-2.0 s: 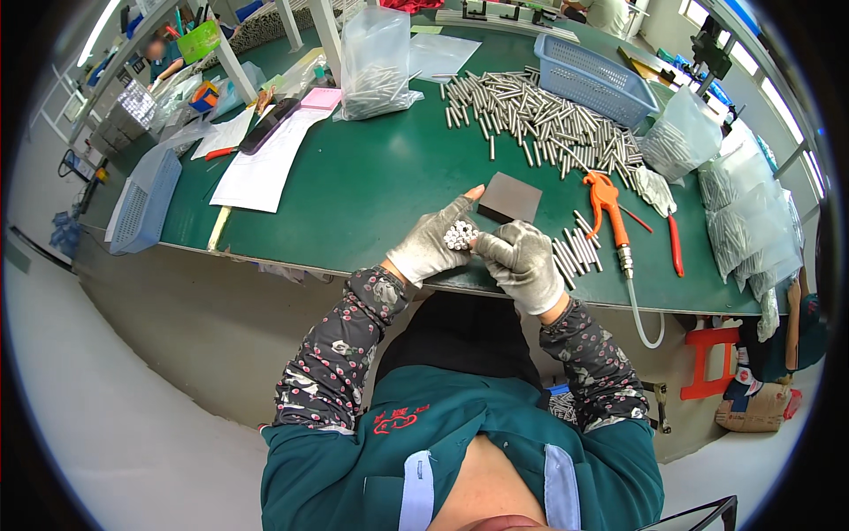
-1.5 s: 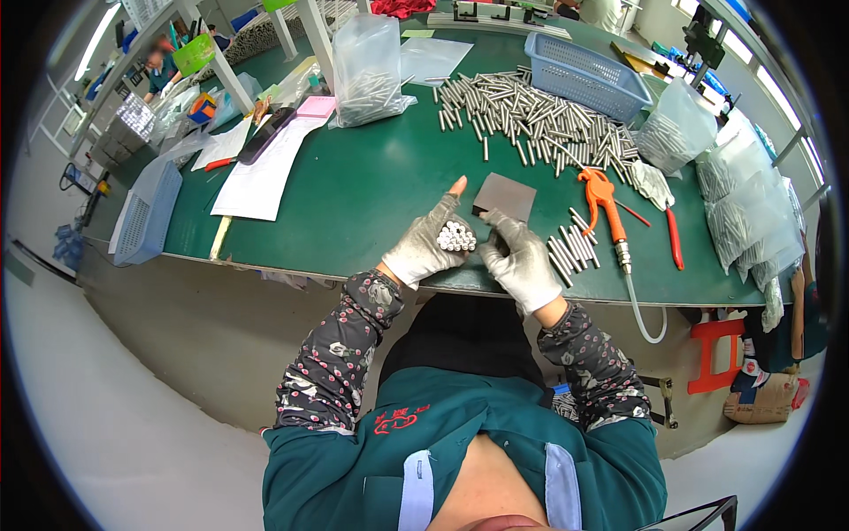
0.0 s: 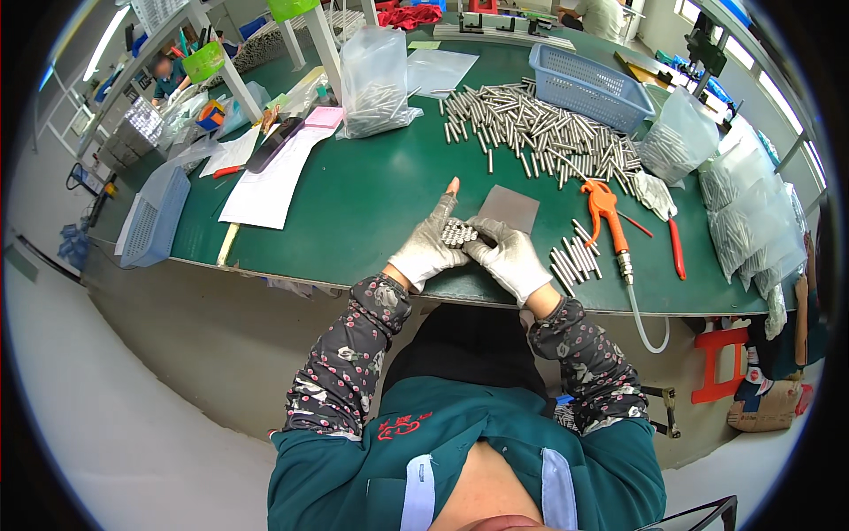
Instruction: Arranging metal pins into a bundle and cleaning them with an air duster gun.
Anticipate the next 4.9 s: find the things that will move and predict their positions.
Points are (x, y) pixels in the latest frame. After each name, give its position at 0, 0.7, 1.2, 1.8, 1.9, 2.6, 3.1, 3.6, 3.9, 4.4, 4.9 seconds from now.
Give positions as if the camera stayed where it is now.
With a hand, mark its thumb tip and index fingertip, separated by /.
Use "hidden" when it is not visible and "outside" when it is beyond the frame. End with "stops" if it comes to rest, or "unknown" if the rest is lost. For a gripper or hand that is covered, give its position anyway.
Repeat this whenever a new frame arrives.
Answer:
gray-brown sanding block: (508, 212) (508, 212) (508, 212) (509, 205) (471, 232) (495, 189) (504, 184) (499, 181) (480, 200) (516, 211) (517, 202)
left hand: (474, 262)/(453, 177) (474, 270)/(447, 183) (473, 268)/(448, 181) (474, 265)/(448, 180) (475, 264)/(446, 177) (475, 261)/(443, 180) (475, 259)/(440, 177) (475, 263)/(445, 191) (474, 260)/(442, 180) stops
right hand: (467, 247)/(470, 226) (467, 253)/(467, 228) (475, 245)/(472, 222) (495, 226)/(497, 188) (471, 252)/(465, 217) (485, 200)/(487, 185) (484, 209)/(486, 184) (494, 202)/(494, 176) (472, 219)/(469, 201) (505, 223)/(513, 196) (512, 218)/(527, 195)

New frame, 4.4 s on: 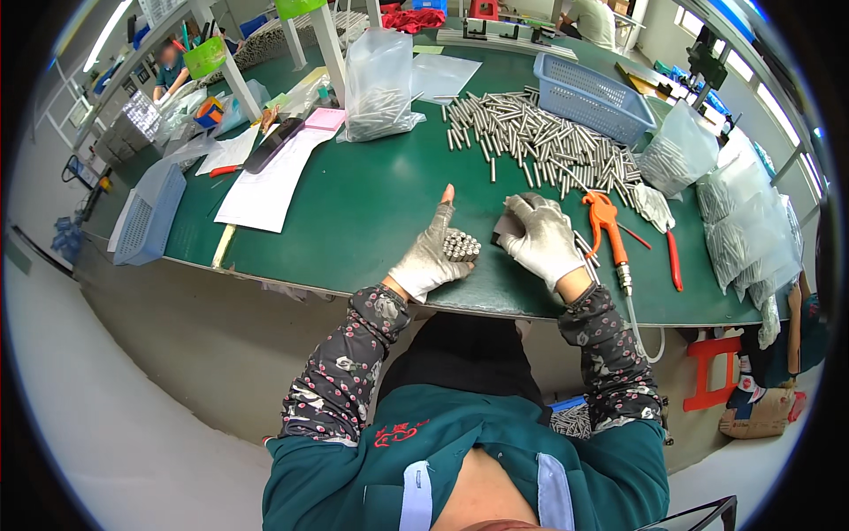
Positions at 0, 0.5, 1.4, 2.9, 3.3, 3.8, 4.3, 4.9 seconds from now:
gray-brown sanding block: (517, 220) (519, 212) (499, 207) (473, 244) (510, 223) (510, 227) (495, 225) (492, 217)
right hand: (506, 233)/(515, 206) (514, 227)/(529, 206) (493, 231)/(498, 195) (477, 273)/(469, 233) (506, 245)/(512, 210) (504, 252)/(511, 217) (492, 253)/(498, 211) (624, 233)/(641, 225)

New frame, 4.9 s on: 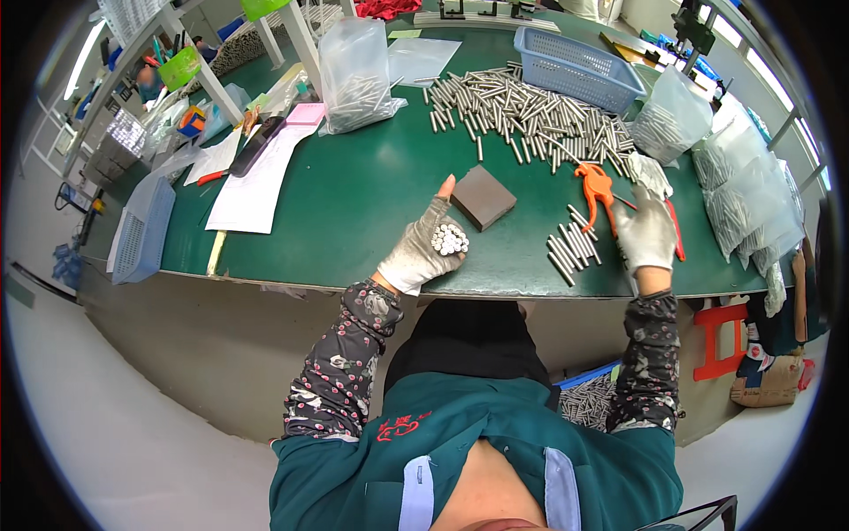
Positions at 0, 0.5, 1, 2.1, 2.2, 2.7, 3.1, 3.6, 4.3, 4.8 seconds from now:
bundle of metal pins: (448, 240) (442, 223) (443, 229) stops
orange air duster gun: (600, 190) (603, 192) (619, 271) (574, 281) (574, 282) (570, 283) (570, 280) (567, 287) (574, 295) (568, 290)
left hand: (461, 264)/(448, 179) (458, 245)/(437, 167) (457, 249)/(440, 174) (465, 253)/(464, 223) (465, 253)/(464, 223) (465, 252)/(459, 215) stops
right hand: (619, 205)/(636, 196) (621, 232)/(625, 234) (636, 334)/(587, 283) (574, 321)/(578, 303) (574, 322)/(578, 303) (572, 322)/(574, 300) (572, 321)/(574, 300) (574, 320)/(577, 297) (580, 328)/(580, 308) (575, 315)/(575, 297)

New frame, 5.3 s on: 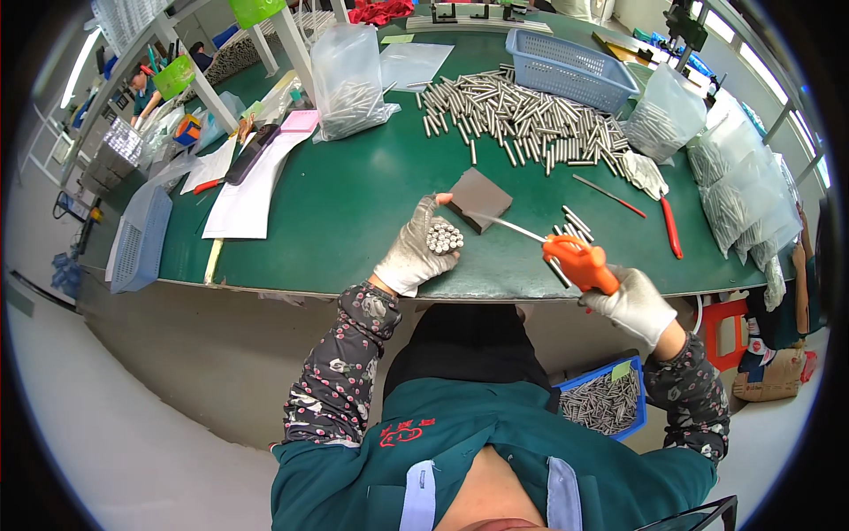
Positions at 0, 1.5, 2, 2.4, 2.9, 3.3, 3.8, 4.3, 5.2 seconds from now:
bundle of metal pins: (444, 238) (417, 242) (443, 291) (469, 338) (478, 362) (477, 361) (468, 343) (444, 348) (455, 345)
orange air duster gun: (582, 264) (656, 204) (656, 204) (656, 204) (656, 204) (656, 204) (656, 204) (656, 204) (684, 289)
left hand: (456, 260)/(449, 197) (446, 272)/(428, 211) (385, 265)/(374, 227) (399, 288)/(377, 249) (488, 387)/(478, 336) (491, 383)/(477, 343) (491, 348)/(483, 336) (442, 336)/(440, 330) (472, 355)/(464, 342)
right hand: (585, 301)/(585, 289) (397, 253)/(411, 222) (410, 249)/(417, 241) (462, 291)/(454, 295) (472, 339)/(465, 344) (470, 343)/(464, 345) (476, 342)/(469, 340) (542, 343)/(537, 336) (676, 313)/(647, 268)

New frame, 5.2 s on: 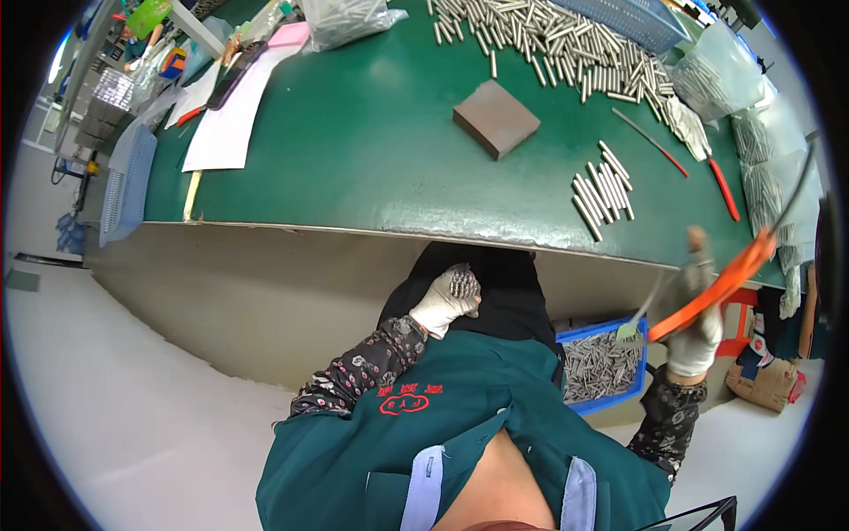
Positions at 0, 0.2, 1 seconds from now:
bundle of metal pins: (463, 284) (472, 294) (474, 314)
orange air duster gun: (727, 281) (608, 361) (583, 332)
left hand: (481, 298)/(473, 281) (484, 315)/(484, 291) (477, 329)/(484, 307)
right hand: (715, 308)/(690, 242) (593, 394)/(578, 360) (587, 350)/(599, 338)

